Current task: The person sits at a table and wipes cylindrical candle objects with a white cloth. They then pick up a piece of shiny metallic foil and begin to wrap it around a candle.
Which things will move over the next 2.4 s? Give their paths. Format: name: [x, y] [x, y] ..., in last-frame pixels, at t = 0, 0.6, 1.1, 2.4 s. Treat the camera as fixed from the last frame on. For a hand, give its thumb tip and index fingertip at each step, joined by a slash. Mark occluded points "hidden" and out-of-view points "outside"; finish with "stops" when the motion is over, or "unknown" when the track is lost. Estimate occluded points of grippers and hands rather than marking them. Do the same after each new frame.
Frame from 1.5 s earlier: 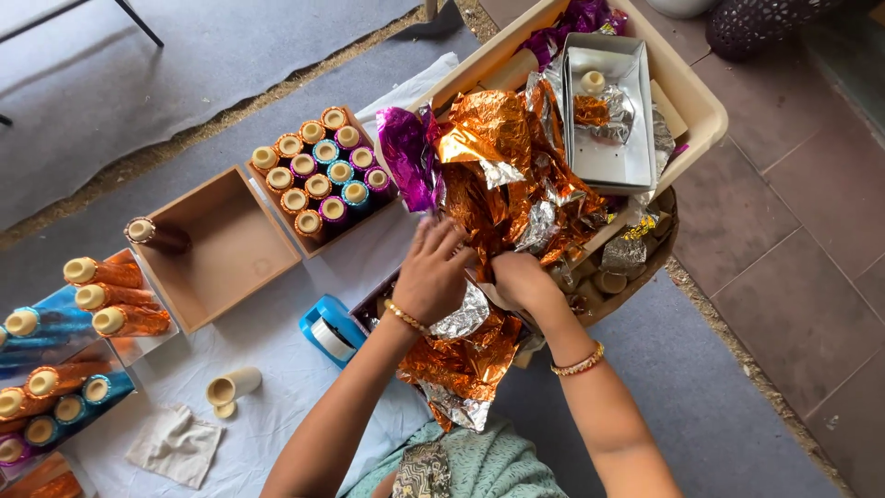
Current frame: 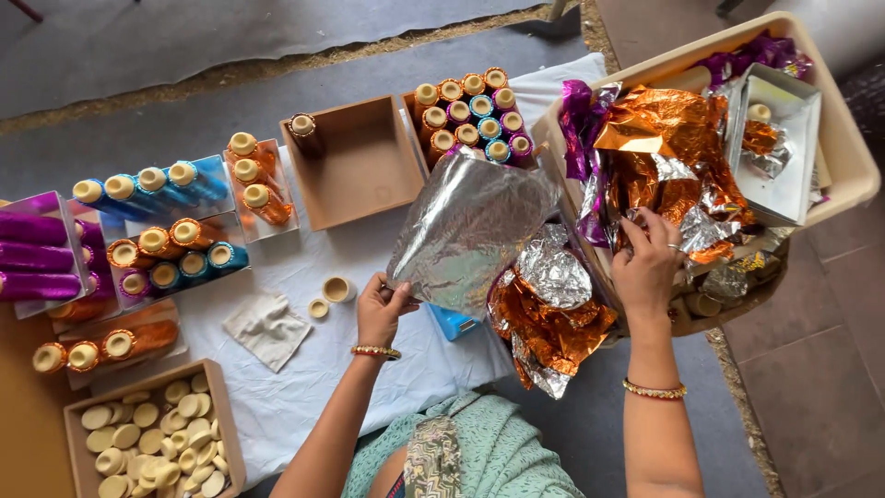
purple and silver foil sheet: [467, 230] [429, 350] [416, 347] [457, 313]
left hand: [404, 284]/[401, 285] [378, 320]/[381, 314] [352, 334]/[352, 346] [432, 278]/[440, 281]
right hand: [629, 252]/[624, 222] [613, 236]/[620, 211] [603, 200]/[633, 182] [471, 333]/[479, 262]

